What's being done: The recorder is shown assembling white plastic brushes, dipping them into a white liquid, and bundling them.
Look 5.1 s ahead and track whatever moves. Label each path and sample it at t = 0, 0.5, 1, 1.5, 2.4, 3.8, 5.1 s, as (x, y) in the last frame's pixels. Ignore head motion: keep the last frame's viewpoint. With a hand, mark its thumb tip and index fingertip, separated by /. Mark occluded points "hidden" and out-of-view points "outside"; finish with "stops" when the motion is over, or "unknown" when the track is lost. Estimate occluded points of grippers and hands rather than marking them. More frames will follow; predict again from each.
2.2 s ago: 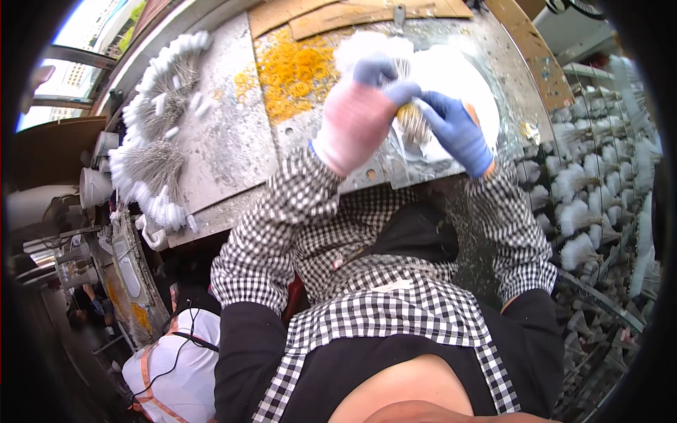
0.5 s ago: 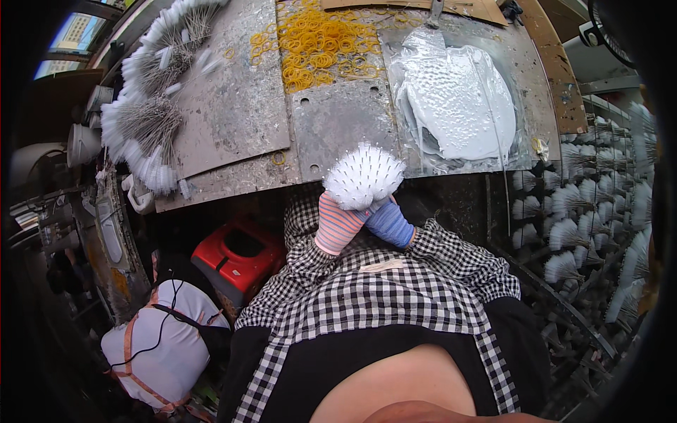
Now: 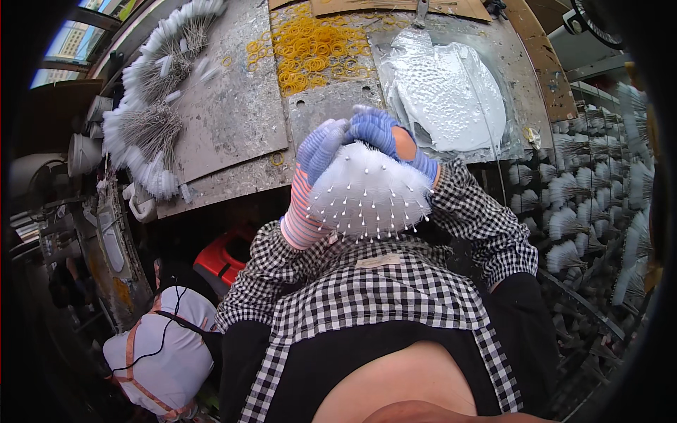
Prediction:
rubber-banded bundle of white wire brushes: (368, 188) (349, 129) (345, 111) (388, 80) (437, 93) (223, 89) (170, 73)
left hand: (331, 158)/(339, 130) (368, 133)/(374, 117) (361, 116)/(361, 85) (401, 68)/(405, 47) (435, 88)/(440, 82) (185, 59)/(186, 49) (142, 46)/(125, 53)
right hand: (358, 154)/(346, 139) (369, 100)/(333, 92) (377, 140)/(380, 132) (404, 93)/(407, 81) (414, 99)/(422, 89) (198, 136)/(142, 135) (145, 12)/(149, 8)

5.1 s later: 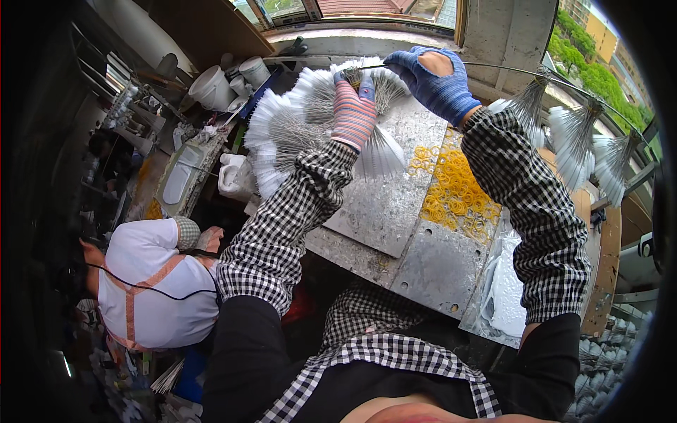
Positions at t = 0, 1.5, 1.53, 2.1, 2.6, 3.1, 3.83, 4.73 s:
rubber-banded bundle of white wire brushes: (368, 127) (531, 107) (530, 106) (522, 118) (522, 118) (522, 118) (522, 118) hidden
loose bunch of white wire brushes: hidden hidden hidden (296, 173) (306, 223) (315, 238) (423, 248) (432, 259)
left hand: (362, 80)/(344, 70) (473, 209)/(478, 175) (453, 216)/(459, 184) (314, 172)/(309, 160) (319, 218)/(321, 206) (332, 237)/(334, 230) (444, 244)/(454, 222) (429, 289)/(452, 240)
right hand: (395, 67)/(398, 62) (551, 82)/(548, 62) (543, 79)/(540, 58) (332, 173)/(326, 162) (327, 154)/(322, 150) (330, 183)/(329, 180) (417, 243)/(421, 213) (424, 276)/(448, 249)

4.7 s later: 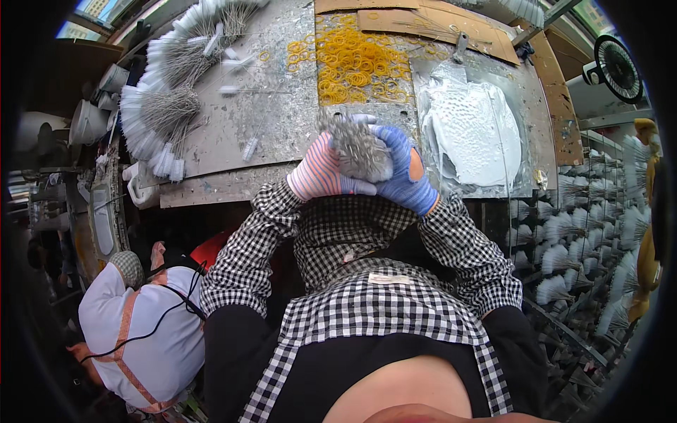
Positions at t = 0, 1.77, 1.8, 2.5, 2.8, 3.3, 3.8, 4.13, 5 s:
loose bunch of white wire brushes: (358, 150) (363, 191) (362, 189) (340, 183) (336, 187) (320, 187) (329, 190) (293, 195) (366, 192)
left hand: (373, 184)/(368, 118) (366, 228)/(365, 231) (365, 225)/(364, 228) (340, 229)/(338, 226) (316, 222)/(314, 220) (304, 221)/(304, 217) (308, 216)/(303, 215) (294, 220)/(294, 216) (372, 221)/(372, 218)
right hand: (360, 174)/(370, 131) (372, 232)/(375, 207) (368, 234)/(371, 210) (389, 196)/(388, 186) (393, 217)/(389, 204) (414, 216)/(411, 203) (380, 227)/(379, 199) (404, 214)/(404, 191) (363, 231)/(358, 225)

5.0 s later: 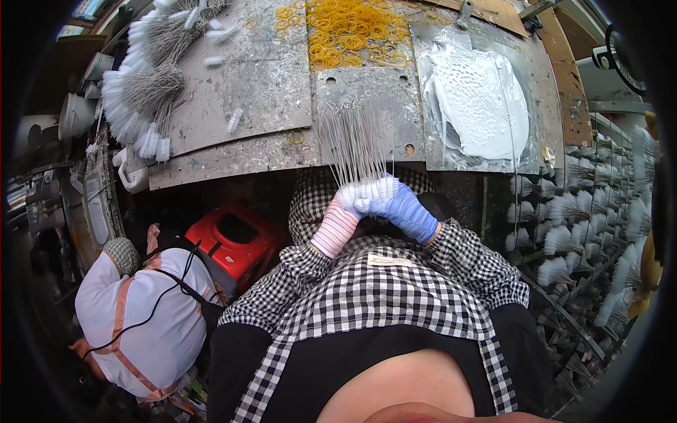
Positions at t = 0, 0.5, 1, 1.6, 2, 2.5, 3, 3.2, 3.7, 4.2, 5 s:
loose bunch of white wire brushes: (362, 164) (357, 196) (365, 200) (370, 97) (370, 96) (359, 132) (356, 104) (348, 101) (358, 102) (362, 111) (376, 134)
left hand: (368, 194)/(369, 191) (379, 229)/(366, 191) (377, 184)/(376, 153) (409, 94)/(394, 89) (412, 87)/(396, 78) (365, 77)/(353, 46) (366, 67)/(348, 33) (368, 32)/(350, 26) (350, 63)/(366, 51) (389, 84)/(403, 73) (398, 96)/(410, 85)
right hand: (360, 205)/(354, 199) (373, 237)/(367, 205) (385, 194)/(366, 200) (345, 143)/(363, 77) (417, 19)/outside (265, 153)/(248, 98) (310, 123)/outside (334, 152)/(318, 37) (338, 106)/(340, 89) (346, 104)/(349, 91) (343, 109)/(346, 86)

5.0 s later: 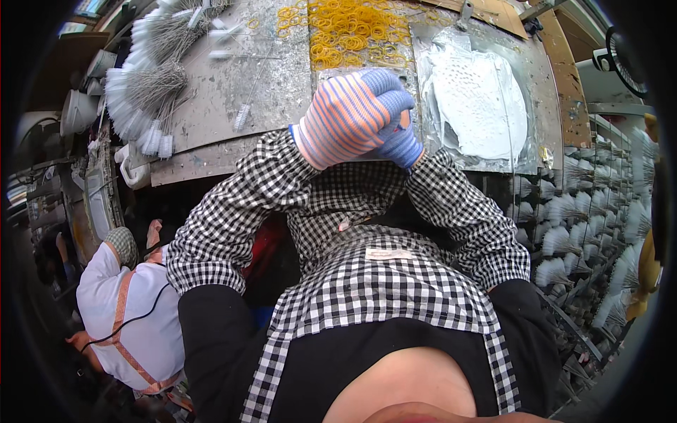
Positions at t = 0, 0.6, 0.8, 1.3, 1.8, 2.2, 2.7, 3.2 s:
loose bunch of white wire brushes: (376, 132) (362, 100) (366, 112) (370, 115) (463, 85) (462, 91) (463, 86) (462, 91)
left hand: (397, 96)/(410, 85) (392, 55)/(408, 47) (390, 76)/(403, 66) (382, 84)/(401, 76) (531, 59)/(532, 56) (520, 62)/(520, 59) (516, 54)/(517, 51) (518, 60)/(520, 59)
right hand: (344, 107)/(347, 84) (339, 99)/(347, 90) (341, 109)/(349, 97) (338, 120)/(345, 98) (461, 65)/(468, 47) (453, 65)/(458, 52) (447, 61)/(456, 47) (447, 62)/(451, 44)

